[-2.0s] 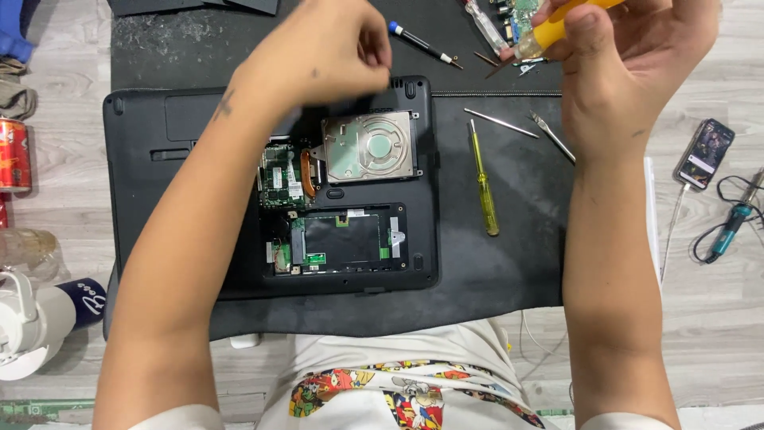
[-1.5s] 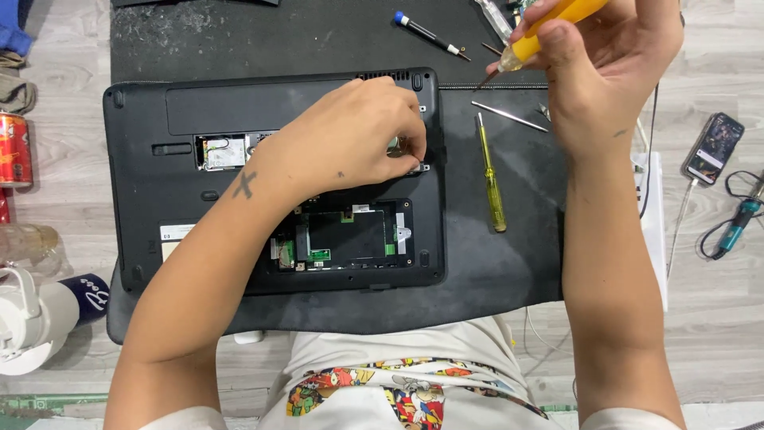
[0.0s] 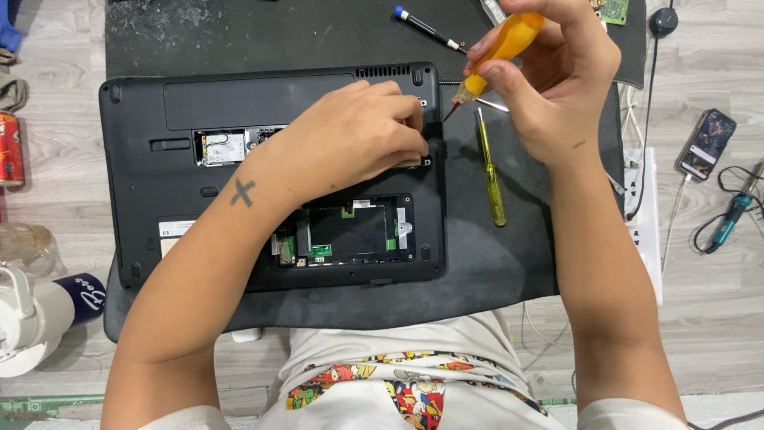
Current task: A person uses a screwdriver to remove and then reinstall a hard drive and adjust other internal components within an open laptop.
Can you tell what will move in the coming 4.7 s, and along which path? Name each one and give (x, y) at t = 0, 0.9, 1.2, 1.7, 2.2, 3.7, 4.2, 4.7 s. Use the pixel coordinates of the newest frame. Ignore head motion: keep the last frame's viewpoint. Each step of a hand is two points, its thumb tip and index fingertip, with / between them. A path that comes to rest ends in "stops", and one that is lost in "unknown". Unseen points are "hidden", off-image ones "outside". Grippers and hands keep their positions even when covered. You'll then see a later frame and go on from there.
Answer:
orange-handled screwdriver: (501, 50) (443, 103) (441, 105) (440, 107) (439, 109) (434, 115) stops
right hand: (486, 60)/(506, 13) (421, 126)/(431, 82) (419, 128)/(429, 86) (417, 129)/(426, 89) (416, 138)/(427, 92) (413, 145)/(418, 93) (417, 137)/(422, 89) (415, 144)/(424, 92)

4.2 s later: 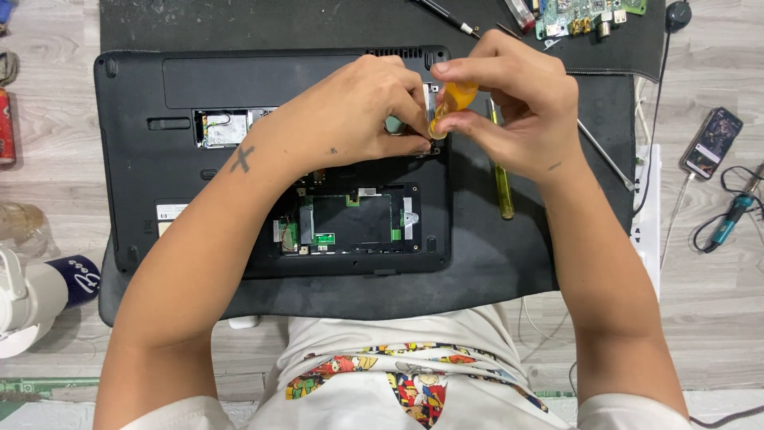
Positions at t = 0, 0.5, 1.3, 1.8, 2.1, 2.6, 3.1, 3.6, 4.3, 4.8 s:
orange-handled screwdriver: (456, 98) (454, 103) (450, 102) (451, 102) (450, 104) (449, 107) (457, 98) (449, 104) (450, 115) (450, 122)
left hand: (428, 151)/(432, 148) (428, 150)/(429, 149) (407, 167)/(432, 77) (407, 168)/(424, 84) (406, 168)/(430, 83) (408, 167)/(425, 89) (406, 170)/(426, 84) stops
right hand: (434, 123)/(441, 72) (431, 131)/(444, 75) (432, 132)/(441, 77) (448, 120)/(434, 72) (430, 129)/(437, 79) (430, 143)/(434, 87) (423, 139)/(442, 81) (445, 109)/(431, 77) (421, 147)/(430, 94) (427, 148)/(430, 111)

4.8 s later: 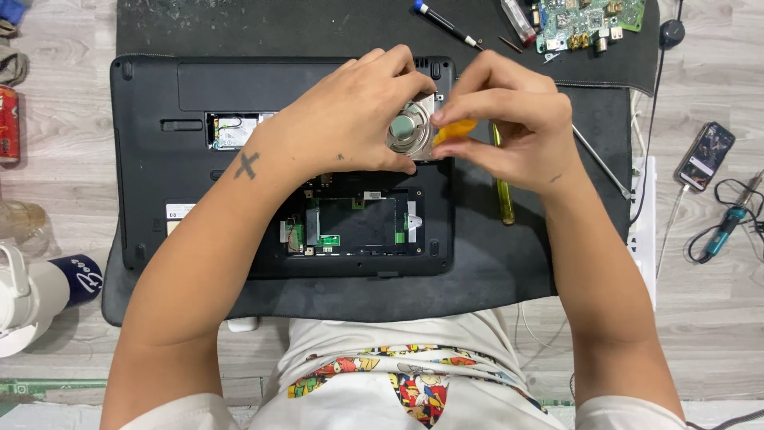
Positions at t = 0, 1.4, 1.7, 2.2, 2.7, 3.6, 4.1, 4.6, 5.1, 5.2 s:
orange-handled screwdriver: (455, 129) (510, 58) (502, 93) (501, 99) (501, 106) stops
hard drive in metal caddy: (403, 127) (399, 121) (406, 72) (431, 43) (444, 69) (425, 114) (422, 99) (342, 206) (337, 221) (335, 221)
left hand: (411, 177)/(430, 97) (406, 160)/(441, 71) (421, 115)/(443, 31) (414, 12)/outside (414, 26)/(400, 50) (419, 46)/(409, 69) (406, 54)/(384, 74) (305, 199)/(305, 181) (204, 193)/(200, 174) (231, 207)/(230, 193)
right hand: (433, 152)/(436, 117) (497, 75)/(503, 36) (483, 85)/(480, 39) (402, 119)/(472, 10) (417, 114)/(476, 5) (431, 117)/(460, 132) (415, 139)/(452, 24) (355, 235)/(326, 191) (355, 257)/(328, 216) (357, 257)/(331, 219)

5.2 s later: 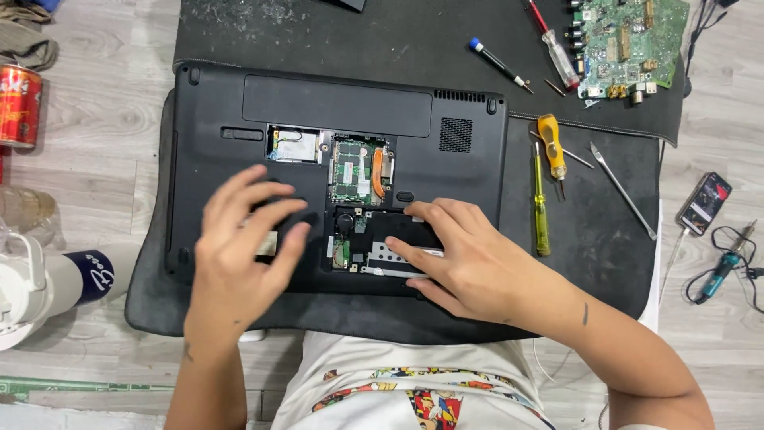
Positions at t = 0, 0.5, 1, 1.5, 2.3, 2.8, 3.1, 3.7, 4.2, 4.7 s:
black laptop: (335, 183) (335, 183) (335, 183) (335, 183) (335, 183) (335, 183) (340, 181) (349, 179) (361, 177) (356, 177)
left hand: (300, 220)/(300, 207) (351, 238)/(335, 236) (350, 237)/(340, 243) (370, 232)/(338, 250) (361, 226)/(340, 245) (176, 177)/(147, 148) (193, 187)/(164, 137) (223, 191)/(185, 130) (244, 190)/(213, 128) (243, 184)/(224, 136)
right hand: (411, 278)/(391, 240) (402, 279)/(384, 238) (404, 279)/(396, 235) (451, 295)/(452, 206) (446, 295)/(453, 207) (495, 250)/(516, 180) (524, 238)/(527, 169) (554, 231)/(533, 165) (541, 230)/(532, 173) outside/(499, 429)

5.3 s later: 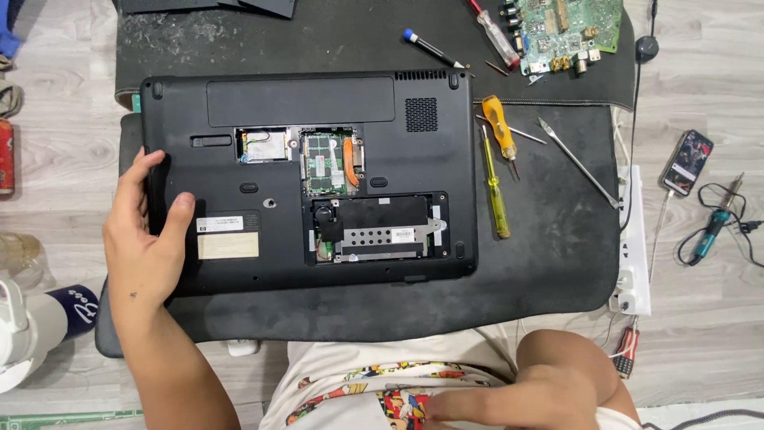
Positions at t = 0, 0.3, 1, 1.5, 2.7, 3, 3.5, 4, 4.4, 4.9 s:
orange-handled screwdriver: (499, 128) (499, 128) (499, 128) (505, 116) (686, 45) (619, 58) (613, 57) (649, 52) (657, 48) (678, 37)
short screwdriver bit: (516, 170) (516, 170) (516, 170) hidden (599, 70) (579, 71) (547, 72) hidden hidden hidden
left hand: (184, 198)/(163, 156) (183, 194)/(157, 148) (324, 150)/(325, 108) (373, 94)/(360, 68) (529, 92)/(512, 114) (550, 77)/(517, 89) (531, 75)/(513, 84) (525, 57)/(505, 60) (504, 92)/(505, 99) (492, 105)/(505, 123)
right hand: (463, 339)/(436, 329) (557, 235)/(529, 238) (554, 127)/(547, 126) (518, 136)/(531, 146) (643, 55)/(663, 41) (581, 69)/(594, 60) (588, 62)/(611, 44) (628, 47)/(637, 44) (644, 37)/(650, 38) (667, 22)/(695, 58)

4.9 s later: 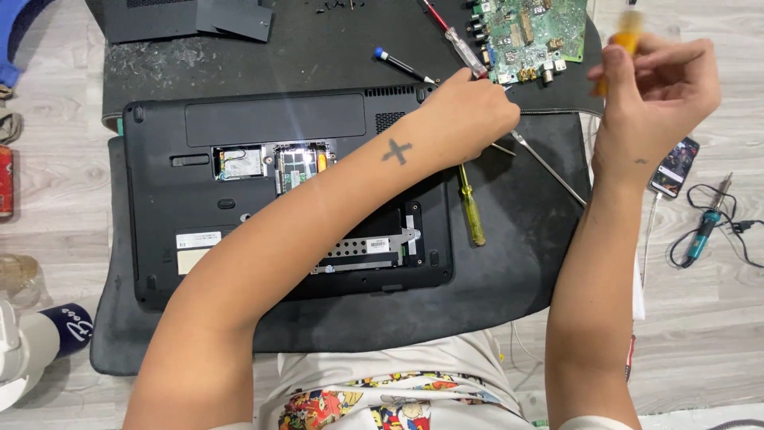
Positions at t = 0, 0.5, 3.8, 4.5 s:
orange-handled screwdriver: (622, 50) (635, 43) (575, 87) (507, 39)
left hand: (465, 117)/(478, 134) (482, 140)/(491, 139) (394, 49)/(394, 56) (405, 237)/(403, 240)
right hand: (612, 36)/(642, 69) (638, 40)/(643, 16) (554, 71)/(565, 35) (533, 21)/(526, 18)

